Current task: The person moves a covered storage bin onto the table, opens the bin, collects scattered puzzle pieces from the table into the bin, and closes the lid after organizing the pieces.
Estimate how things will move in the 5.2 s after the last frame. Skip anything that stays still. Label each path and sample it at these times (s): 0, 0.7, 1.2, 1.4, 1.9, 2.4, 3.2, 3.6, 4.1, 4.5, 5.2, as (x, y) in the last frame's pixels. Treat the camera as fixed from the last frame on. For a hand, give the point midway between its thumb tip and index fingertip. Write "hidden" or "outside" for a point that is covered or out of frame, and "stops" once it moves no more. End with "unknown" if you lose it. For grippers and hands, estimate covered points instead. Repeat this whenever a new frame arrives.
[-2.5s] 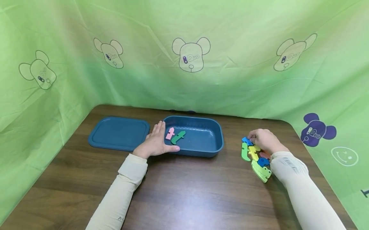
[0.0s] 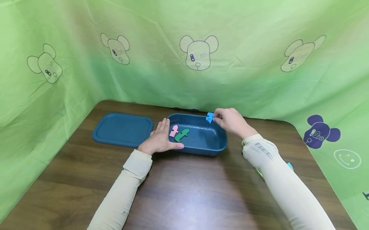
small blue puzzle piece: (210, 117) (197, 115) (188, 115) (186, 115) (180, 120) (183, 123) (182, 128) stops
right hand: (224, 119) (210, 116) (202, 116) (199, 115) (192, 120) (196, 124) (200, 123) (209, 115) (233, 116) (252, 124) (277, 146)

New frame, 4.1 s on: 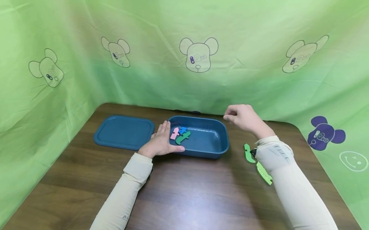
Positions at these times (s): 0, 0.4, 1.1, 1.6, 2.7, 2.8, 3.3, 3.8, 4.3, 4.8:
short pale yellow puzzle piece: (262, 145) (262, 145) (262, 145) (262, 145) (255, 138) (252, 136) (238, 129) (224, 133) (223, 138) (222, 138)
right hand: (234, 118) (254, 126) (280, 149) (280, 150) (269, 143) (267, 141) (252, 134) (239, 138) (238, 142) (238, 142)

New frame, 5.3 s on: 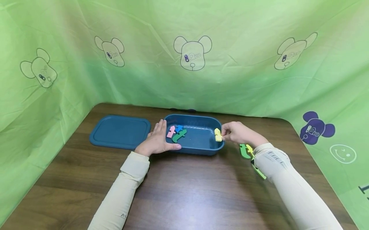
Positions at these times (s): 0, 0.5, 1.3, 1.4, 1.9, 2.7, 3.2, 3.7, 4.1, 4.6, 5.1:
short pale yellow puzzle piece: (218, 135) (218, 135) (210, 144) stops
curved light green puzzle piece: (244, 151) (244, 151) (244, 151) (244, 151) (244, 151) (244, 151) (244, 149) (243, 150) (240, 148) (237, 143) (234, 137)
right hand: (233, 139) (233, 139) (233, 138) (233, 138) (244, 138) (260, 149) (257, 149) (255, 149) (253, 146) (251, 141) (248, 135)

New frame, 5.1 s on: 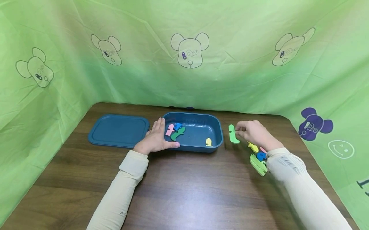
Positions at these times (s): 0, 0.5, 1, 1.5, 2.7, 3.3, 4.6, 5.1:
curved light green puzzle piece: (232, 134) (227, 130) (220, 130) (217, 130) (202, 130) (190, 130) (184, 134) (184, 136)
right hand: (246, 133) (240, 129) (234, 127) (231, 128) (217, 129) (205, 129) (200, 133) (198, 134)

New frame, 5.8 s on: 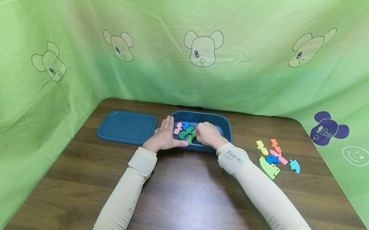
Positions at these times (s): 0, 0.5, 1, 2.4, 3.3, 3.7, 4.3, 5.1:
orange puzzle piece: (276, 146) (276, 146) (276, 146) (271, 145) (262, 135) (256, 131) (249, 127) (241, 124)
right hand: (209, 135) (218, 129) (244, 126) (289, 149) (277, 137) (271, 133) (264, 130) (256, 127)

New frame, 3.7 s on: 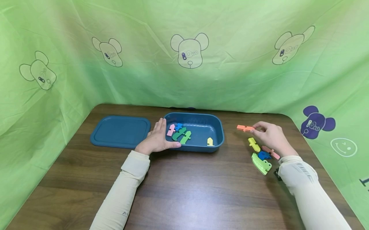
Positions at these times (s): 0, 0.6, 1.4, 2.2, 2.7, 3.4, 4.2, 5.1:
orange puzzle piece: (246, 128) (239, 125) (231, 123) (221, 120) (214, 119) (206, 118) (199, 117) (197, 117)
right hand: (261, 130) (254, 127) (246, 124) (236, 121) (229, 120) (221, 119) (215, 118) (213, 118)

